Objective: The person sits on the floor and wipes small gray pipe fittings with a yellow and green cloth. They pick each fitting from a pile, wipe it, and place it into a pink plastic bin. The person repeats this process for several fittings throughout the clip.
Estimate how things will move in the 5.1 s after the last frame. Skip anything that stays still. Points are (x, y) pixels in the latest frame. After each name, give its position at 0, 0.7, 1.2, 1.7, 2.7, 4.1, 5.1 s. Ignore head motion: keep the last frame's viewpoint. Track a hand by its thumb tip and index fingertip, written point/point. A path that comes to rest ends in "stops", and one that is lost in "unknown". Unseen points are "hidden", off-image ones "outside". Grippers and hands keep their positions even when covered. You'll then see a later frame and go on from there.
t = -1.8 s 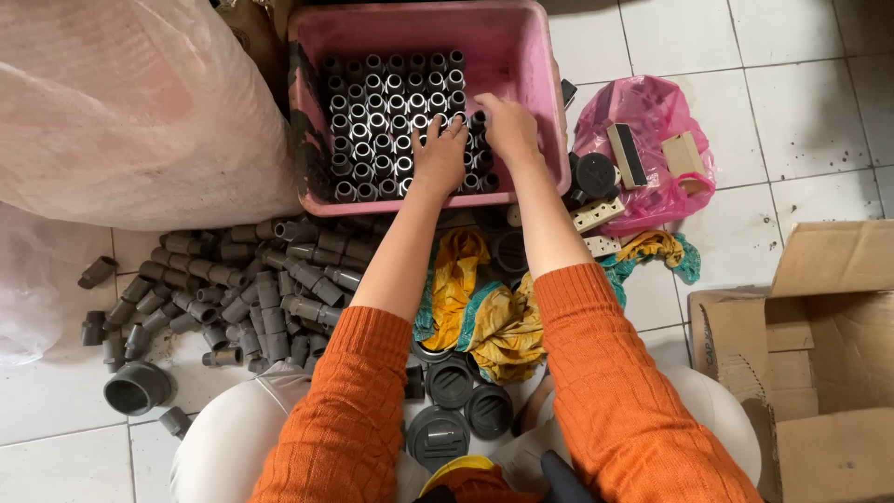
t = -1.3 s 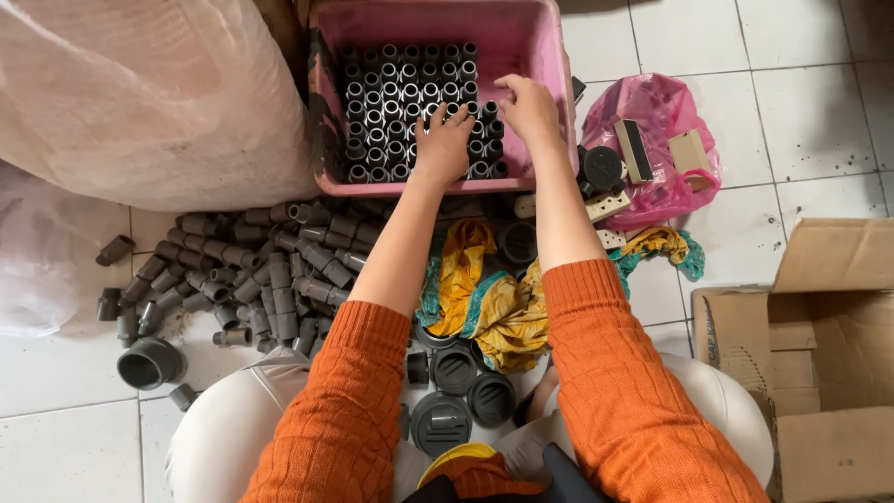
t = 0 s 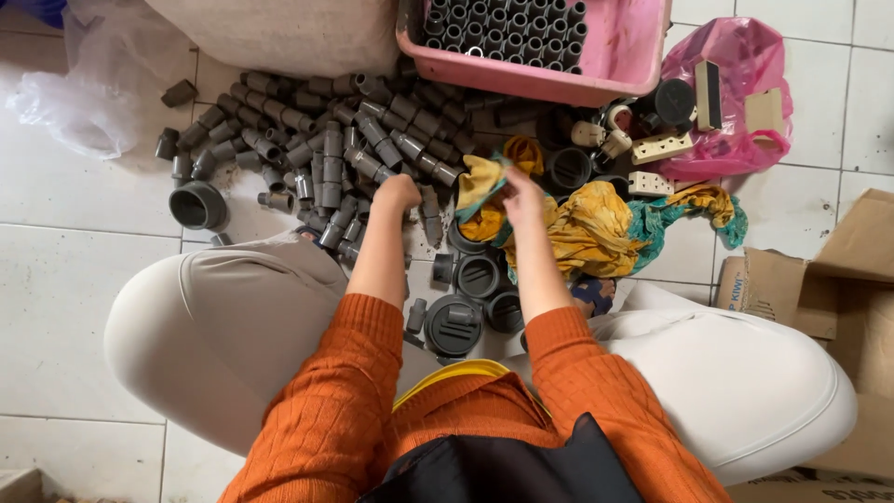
yellow and green cloth: (486, 203) (495, 195) (498, 188) (500, 178) (521, 182) stops
small gray pipe fitting: hidden hidden hidden (473, 131) (509, 135) (528, 136) (537, 138)
left hand: (413, 200)/(410, 204) (410, 244)/(411, 237) (410, 228)/(409, 223) (467, 128)/(463, 129) (501, 126)/(495, 124) (527, 146)/(522, 130) (535, 159)/(527, 129)
right hand: (508, 166)/(512, 163) (509, 182)/(499, 179) (518, 165)/(509, 163) (502, 134)/(500, 132) (501, 146)/(510, 124) (555, 143)/(546, 130) (565, 146)/(566, 131)

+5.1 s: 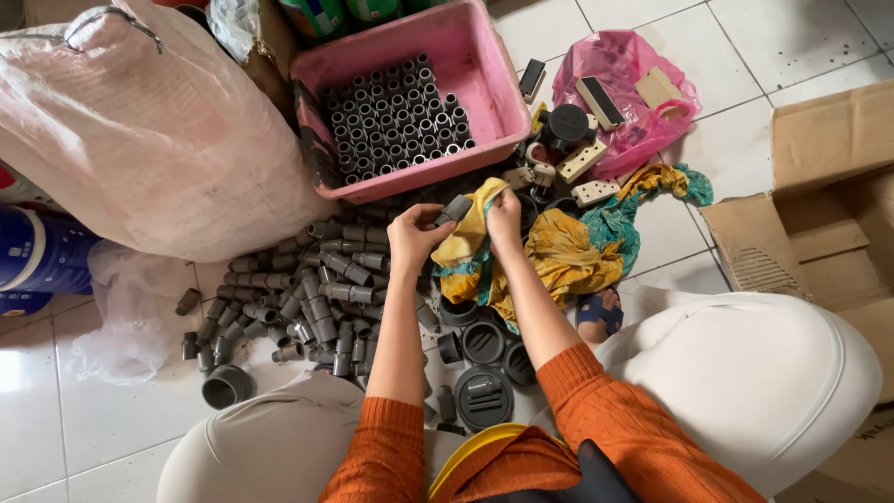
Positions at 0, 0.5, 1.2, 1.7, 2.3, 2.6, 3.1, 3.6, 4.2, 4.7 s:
small gray pipe fitting: (453, 211) (453, 213) (466, 227) (434, 218) (446, 216) (444, 211) (442, 218) (445, 207) (439, 199) (441, 206)
left hand: (459, 228)/(442, 208) (457, 231)/(443, 208) (464, 238)/(458, 213) (445, 209)/(428, 209) (458, 222)/(443, 209) (453, 223)/(439, 201) (457, 228)/(445, 206) (443, 217)/(432, 195) (436, 211)/(428, 188) (435, 210)/(432, 178)
right hand: (489, 201)/(484, 190) (488, 199)/(495, 174) (474, 215)/(474, 196) (444, 219)/(444, 202) (459, 198)/(464, 180) (470, 194)/(467, 186) (465, 202)/(459, 199) (473, 194)/(469, 183) (466, 209)/(476, 173) (460, 208)/(470, 181)

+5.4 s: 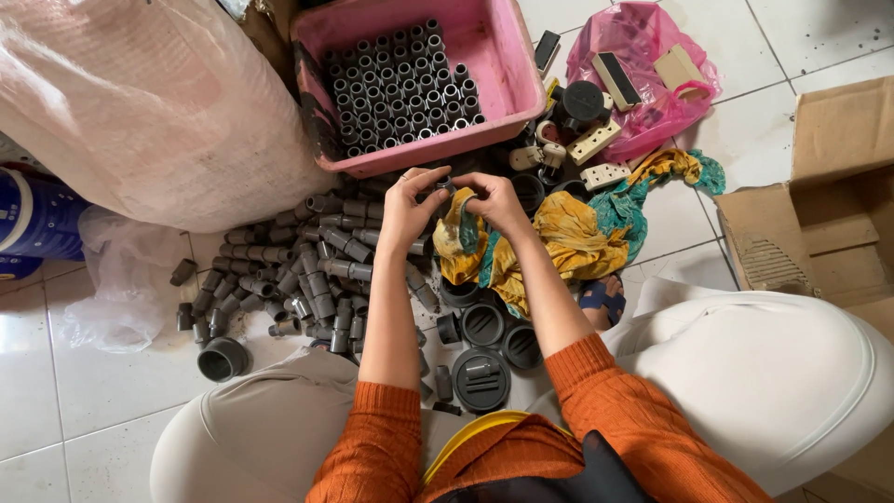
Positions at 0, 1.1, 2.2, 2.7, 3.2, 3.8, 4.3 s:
yellow and green cloth: (462, 243) (461, 239) (467, 244) (472, 230) (471, 234) (475, 229) (468, 233)
small gray pipe fitting: (446, 184) (448, 184) (466, 193) (446, 178) (450, 183) stops
right hand: (472, 207)/(451, 183) (467, 198)/(454, 177) (462, 185)/(464, 178) (469, 178)/(471, 162) (456, 189)/(465, 182) (479, 176)/(479, 174) (461, 188)/(465, 172)

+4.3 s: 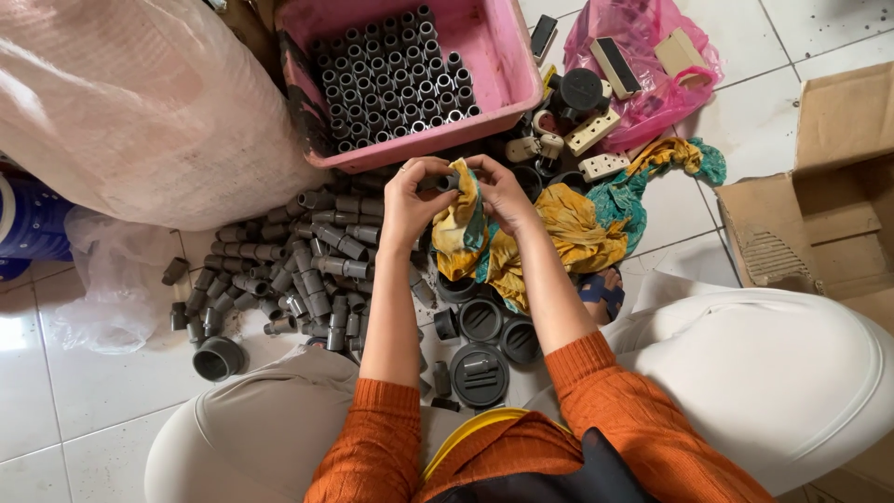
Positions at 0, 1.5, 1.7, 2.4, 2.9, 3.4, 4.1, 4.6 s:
left hand: (457, 192)/(451, 169) (456, 192)/(445, 175) (457, 191)/(444, 175) (430, 181)/(413, 165) (442, 184)/(428, 165) (448, 190)/(436, 172) (454, 195)/(445, 177) (450, 194)/(439, 172)
right hand: (455, 182)/(458, 165) (463, 186)/(465, 166) (458, 185)/(462, 165) (488, 168)/(492, 148) (450, 181)/(457, 167) (457, 187)/(461, 176) (463, 178)/(474, 172) (458, 183)/(469, 171)

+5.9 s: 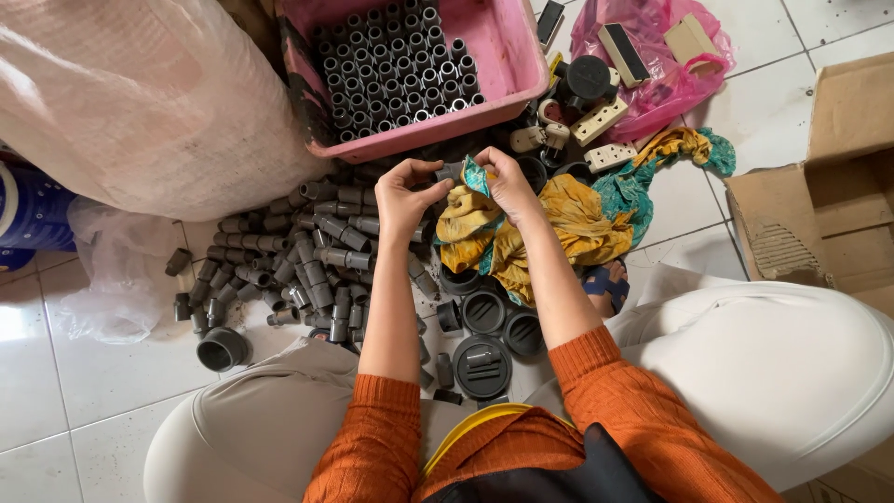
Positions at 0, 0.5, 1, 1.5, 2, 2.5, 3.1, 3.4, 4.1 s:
right hand: (461, 179)/(471, 166) (459, 178)/(469, 168) (464, 182)/(473, 170) (470, 167)/(470, 172) (474, 166)/(469, 165) (483, 167)/(475, 161) (465, 175)/(463, 166) (467, 178)/(464, 167) (481, 175)/(477, 175)

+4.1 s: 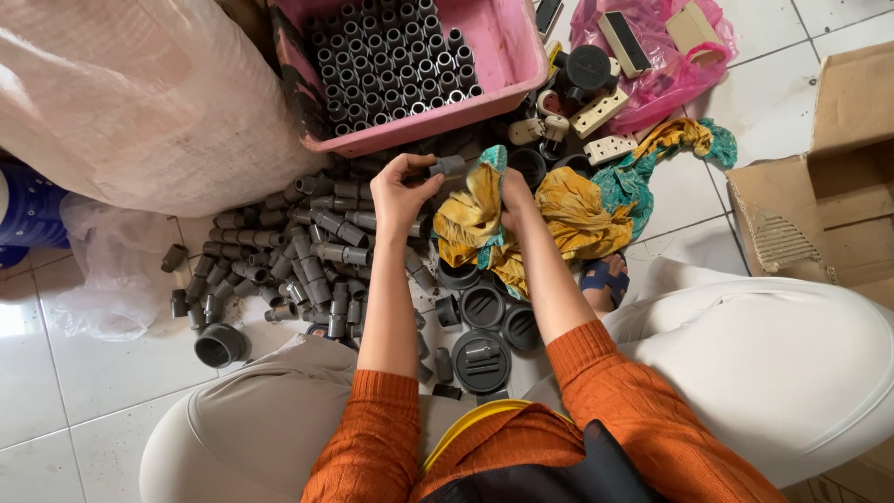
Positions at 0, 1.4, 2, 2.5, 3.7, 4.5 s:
right hand: (478, 168)/(475, 168) (477, 166)/(468, 167) (459, 167)/(464, 173) stops

